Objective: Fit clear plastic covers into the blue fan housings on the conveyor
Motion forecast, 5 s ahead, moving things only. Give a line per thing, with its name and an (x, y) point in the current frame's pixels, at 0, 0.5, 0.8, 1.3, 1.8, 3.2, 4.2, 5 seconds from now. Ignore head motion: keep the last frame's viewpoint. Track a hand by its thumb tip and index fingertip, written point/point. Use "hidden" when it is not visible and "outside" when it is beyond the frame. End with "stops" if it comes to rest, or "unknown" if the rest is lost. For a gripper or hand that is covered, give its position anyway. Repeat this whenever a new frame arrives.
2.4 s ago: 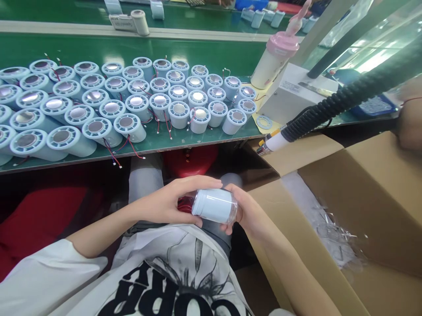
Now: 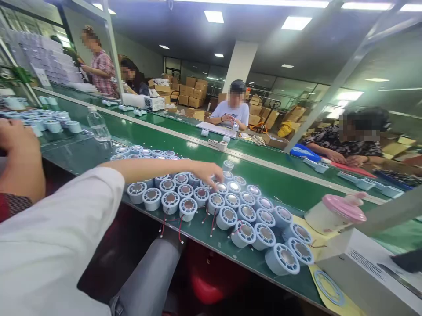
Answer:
blue fan housing: (188, 209) (188, 215) (202, 234) outside outside outside outside outside
left hand: (216, 193)/(221, 185) (188, 221)/(195, 216) (211, 212)/(205, 237) outside outside outside outside outside

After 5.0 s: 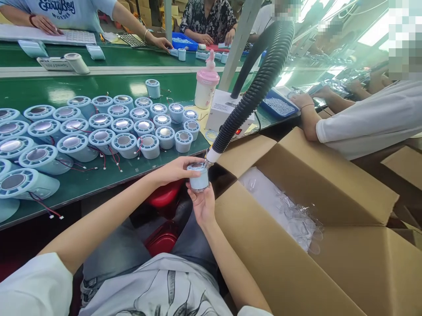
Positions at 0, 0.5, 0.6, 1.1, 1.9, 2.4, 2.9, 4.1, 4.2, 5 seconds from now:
blue fan housing: (198, 176) (195, 173) (195, 173) (190, 178) (182, 192) (166, 201) (146, 210) (159, 218) (156, 216) (152, 231)
clear plastic cover: (200, 184) (198, 182) (197, 182) (197, 184) outside hidden hidden hidden hidden hidden
clear plastic cover: hidden hidden hidden hidden hidden hidden (260, 174) (176, 215) (173, 214) (170, 226)
left hand: (204, 175)/(210, 162) (199, 173)/(206, 157) (199, 173)/(206, 157) (188, 185)/(198, 161) (181, 185)/(182, 185) unknown
right hand: (206, 185)/(203, 179) (205, 184)/(201, 176) (206, 184)/(201, 176) (198, 190)/(203, 177) outside unknown

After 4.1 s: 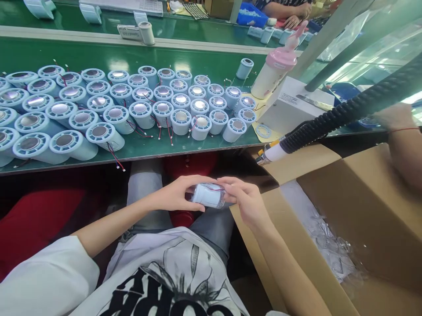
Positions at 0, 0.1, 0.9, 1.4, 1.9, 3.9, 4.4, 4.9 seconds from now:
blue fan housing: (207, 195) (206, 192) (207, 203) (206, 205) (207, 207) hidden (181, 58) (181, 58)
blue fan housing: (105, 136) (105, 136) (105, 136) (105, 136) (105, 136) hidden (96, 147) (160, 181)
clear plastic cover: (218, 197) (217, 195) (217, 205) (217, 206) (218, 210) hidden hidden hidden
left hand: (205, 212)/(217, 182) (206, 208)/(216, 180) (199, 229)/(218, 185) (196, 229)/(216, 186) (196, 232)/(217, 188) unknown
right hand: (225, 185)/(224, 197) (222, 193)/(220, 193) (221, 217)/(220, 194) (223, 199)/(218, 194) (224, 187)/(209, 202) unknown

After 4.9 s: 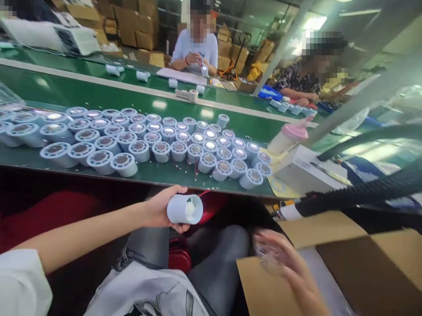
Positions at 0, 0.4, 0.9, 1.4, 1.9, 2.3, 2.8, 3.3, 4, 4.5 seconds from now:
blue fan housing: (185, 209) (208, 229) (206, 229) (205, 231) (210, 227) (199, 232) (205, 231) (218, 237) (220, 241) (220, 244)
clear plastic cover: hidden (227, 241) (225, 230) (225, 237) (220, 232) (222, 234) (222, 235) (226, 242) (230, 246) (231, 249)
left hand: (190, 188)/(194, 209) (215, 231)/(218, 225) (214, 227)/(215, 229) (214, 235)/(216, 231) (213, 247)/(219, 220) (212, 225)/(210, 232) (216, 231)/(216, 232) (214, 255)/(228, 226) (213, 263)/(233, 225) (208, 268)/(232, 229)

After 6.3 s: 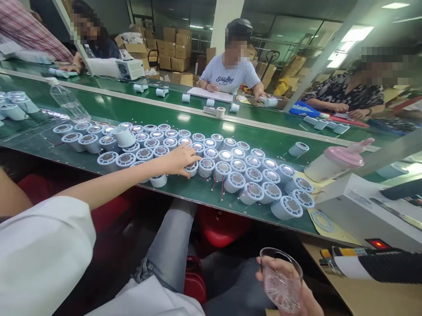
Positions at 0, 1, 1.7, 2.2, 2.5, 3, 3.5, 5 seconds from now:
blue fan housing: (190, 167) (233, 255) (239, 267) (242, 273) (242, 274) (241, 274) (241, 275) hidden
clear plastic cover: hidden (241, 262) (248, 275) (252, 281) (252, 281) (251, 282) (251, 283) hidden
left hand: (195, 179)/(202, 164) (228, 281)/(240, 240) (228, 293)/(246, 246) (225, 298)/(249, 251) (226, 297)/(250, 252) (225, 295)/(250, 253) (226, 298)/(250, 258) unknown

